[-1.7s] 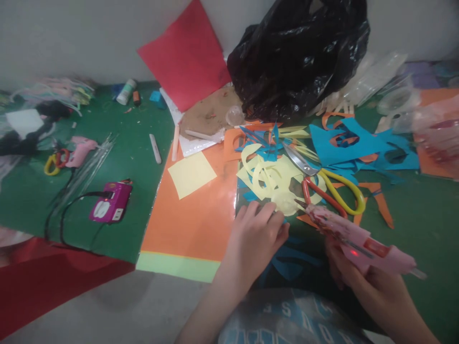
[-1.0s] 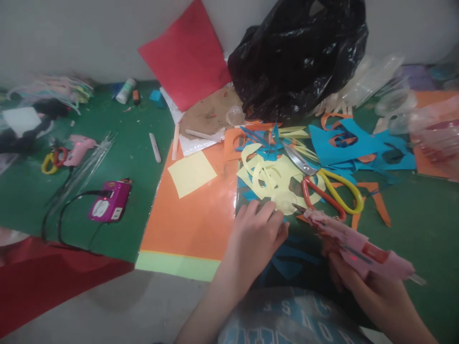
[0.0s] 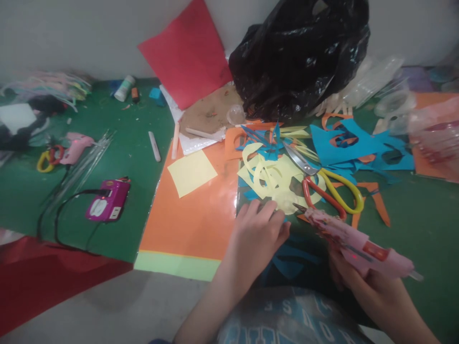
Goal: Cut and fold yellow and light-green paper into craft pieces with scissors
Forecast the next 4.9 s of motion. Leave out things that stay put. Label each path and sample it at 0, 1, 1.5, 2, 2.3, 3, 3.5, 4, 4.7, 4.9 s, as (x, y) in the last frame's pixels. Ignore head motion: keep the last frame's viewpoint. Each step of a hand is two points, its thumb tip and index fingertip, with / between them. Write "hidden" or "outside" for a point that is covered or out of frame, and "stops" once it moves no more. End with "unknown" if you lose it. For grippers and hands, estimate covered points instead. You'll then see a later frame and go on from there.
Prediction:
pink hot glue gun: (357, 247) hidden hidden (425, 224) stops
small clear plastic cup: hidden hidden (263, 222) (285, 220) (303, 211) (295, 202) (292, 202) (289, 201) stops
left hand: (284, 221)/(277, 223) (282, 225)/(279, 225) (265, 226)/(266, 200) (289, 224)/(281, 201) (307, 219)/(297, 189) (292, 215)/(285, 184) (286, 213)/(282, 184) stops

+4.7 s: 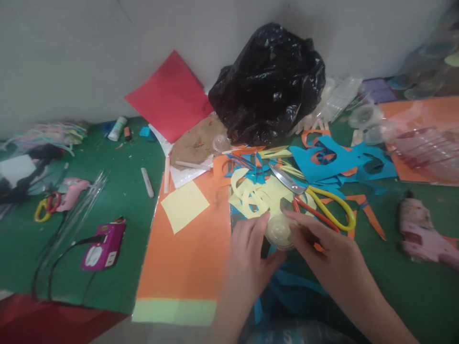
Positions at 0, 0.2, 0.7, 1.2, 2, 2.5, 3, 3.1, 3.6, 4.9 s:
left hand: (277, 243)/(270, 216) (278, 243)/(271, 216) (281, 243)/(274, 215) (284, 246)/(277, 213) (281, 242)/(277, 213) (283, 243)/(277, 213) (280, 241)/(263, 205) (280, 240)/(263, 205) (276, 241)/(269, 209) (274, 242)/(270, 210)
right hand: (293, 229)/(284, 219) (293, 230)/(285, 218) (297, 229)/(286, 220) (299, 228)/(287, 219) (298, 225)/(283, 215) (288, 232)/(284, 211) (281, 238)/(282, 214) (282, 238)/(282, 216) (284, 238)/(284, 219) (279, 234)/(286, 212)

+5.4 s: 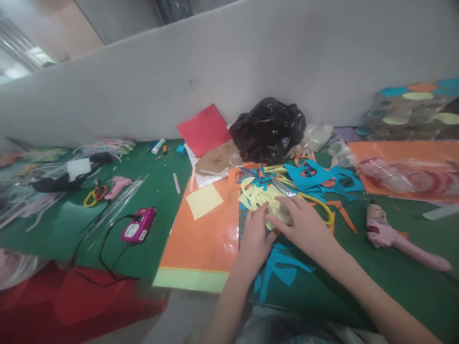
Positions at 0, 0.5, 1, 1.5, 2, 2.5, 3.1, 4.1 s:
right hand: (270, 216)/(274, 202) (268, 215)/(270, 201) (268, 215)/(269, 199) (268, 216)/(271, 196) (267, 215)/(270, 195) (271, 222)/(279, 195) (272, 219)/(281, 191) (296, 200)/(293, 190)

